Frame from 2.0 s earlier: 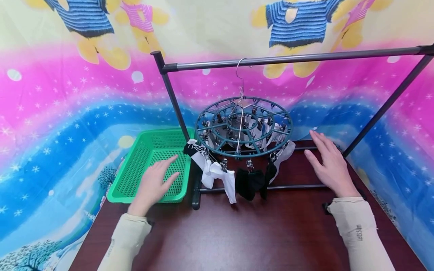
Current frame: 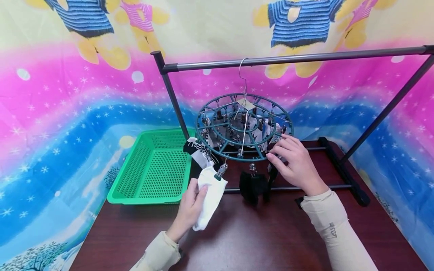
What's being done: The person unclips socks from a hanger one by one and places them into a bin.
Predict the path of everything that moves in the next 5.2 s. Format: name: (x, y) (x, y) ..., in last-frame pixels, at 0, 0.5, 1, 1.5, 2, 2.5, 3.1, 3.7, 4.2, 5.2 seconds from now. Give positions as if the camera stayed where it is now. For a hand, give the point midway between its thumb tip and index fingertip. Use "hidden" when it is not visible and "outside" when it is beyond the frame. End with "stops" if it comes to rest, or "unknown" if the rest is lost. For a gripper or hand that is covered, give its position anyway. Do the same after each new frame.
white sock: (210, 196) (201, 191) (200, 193) (199, 192) (199, 192) (200, 192) (191, 192) (178, 175) (160, 160) (159, 143)
left hand: (207, 189) (196, 183) (195, 185) (194, 185) (194, 185) (196, 185) (189, 181) (174, 165) (157, 145) (165, 137)
right hand: (271, 156) (273, 157) (265, 151) (227, 180) (215, 172) (217, 170) (221, 168) stops

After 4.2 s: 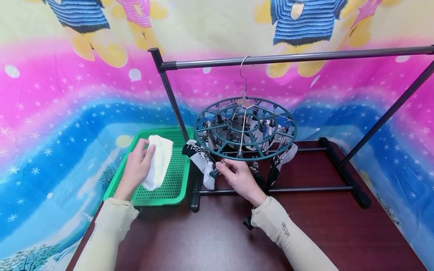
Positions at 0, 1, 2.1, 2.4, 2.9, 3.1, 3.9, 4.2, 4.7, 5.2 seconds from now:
white sock: (158, 161) (157, 143) (157, 162) stops
left hand: (154, 146) (163, 137) (156, 157) (155, 159) (158, 165) (157, 165) (160, 164) (168, 152) (182, 159) (196, 170)

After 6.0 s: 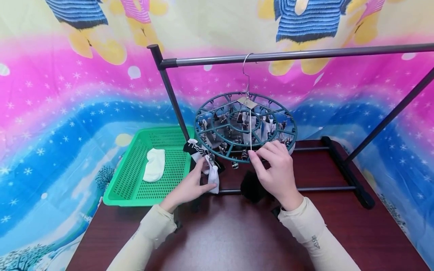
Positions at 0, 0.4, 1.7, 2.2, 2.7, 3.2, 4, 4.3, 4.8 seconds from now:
white sock: (212, 176) (216, 184) (203, 196) (204, 195) (203, 194) (203, 194) (204, 193) (203, 193) (185, 205)
left hand: (216, 171) (220, 184) (197, 196) (197, 195) (195, 194) (194, 195) (194, 196) (194, 196) (188, 198)
right hand: (253, 157) (264, 156) (281, 145) (278, 138) (234, 179) (222, 170) (227, 173) stops

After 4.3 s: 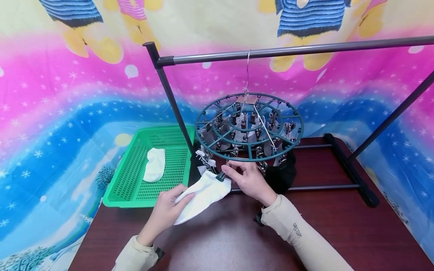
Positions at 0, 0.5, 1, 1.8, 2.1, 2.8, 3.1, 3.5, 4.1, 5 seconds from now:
white sock: (203, 195) (184, 207) (170, 183) (157, 150) (165, 144) (178, 146) (177, 153) (176, 158) (172, 160) (173, 162)
left hand: (195, 197) (188, 199) (172, 174) (159, 136) (168, 136) (181, 143) (181, 150) (180, 156) (173, 162) (174, 165)

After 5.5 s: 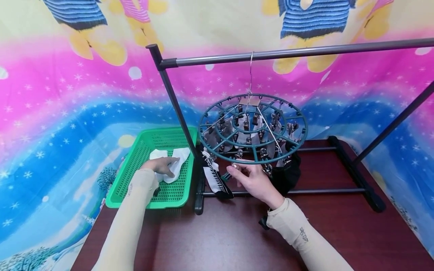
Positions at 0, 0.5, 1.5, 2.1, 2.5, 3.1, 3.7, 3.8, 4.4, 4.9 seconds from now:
black and white checkered sock: (215, 178) (215, 178) (215, 178) (215, 178) (215, 178) (215, 178) (215, 178) (215, 178) (215, 178) (249, 194)
left hand: (179, 168) (179, 168) (176, 185) (177, 200) (176, 200) (176, 201) (177, 201) (177, 201) (214, 195) (244, 198)
right hand: (233, 174) (233, 174) (234, 175) (233, 176) (244, 177) (261, 175) (275, 170) (276, 170) (277, 168) (279, 167)

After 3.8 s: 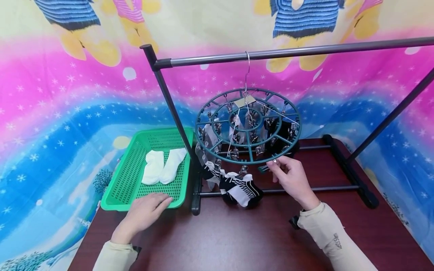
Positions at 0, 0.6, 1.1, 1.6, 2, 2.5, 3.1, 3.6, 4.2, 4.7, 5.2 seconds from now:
black and white checkered sock: (241, 190) (241, 190) (243, 192) (223, 197) (218, 205) (219, 204) (213, 198) (211, 199) (212, 199) (213, 202) (203, 200)
left hand: (174, 201) (210, 194) (240, 196) (220, 188) (216, 189) (228, 197) (225, 197) (223, 196) (223, 196) (222, 198) (213, 199)
right hand: (271, 168) (272, 166) (274, 165) (276, 162) (276, 162) (273, 168) (240, 185) (241, 179) (242, 179) (238, 174) (245, 178)

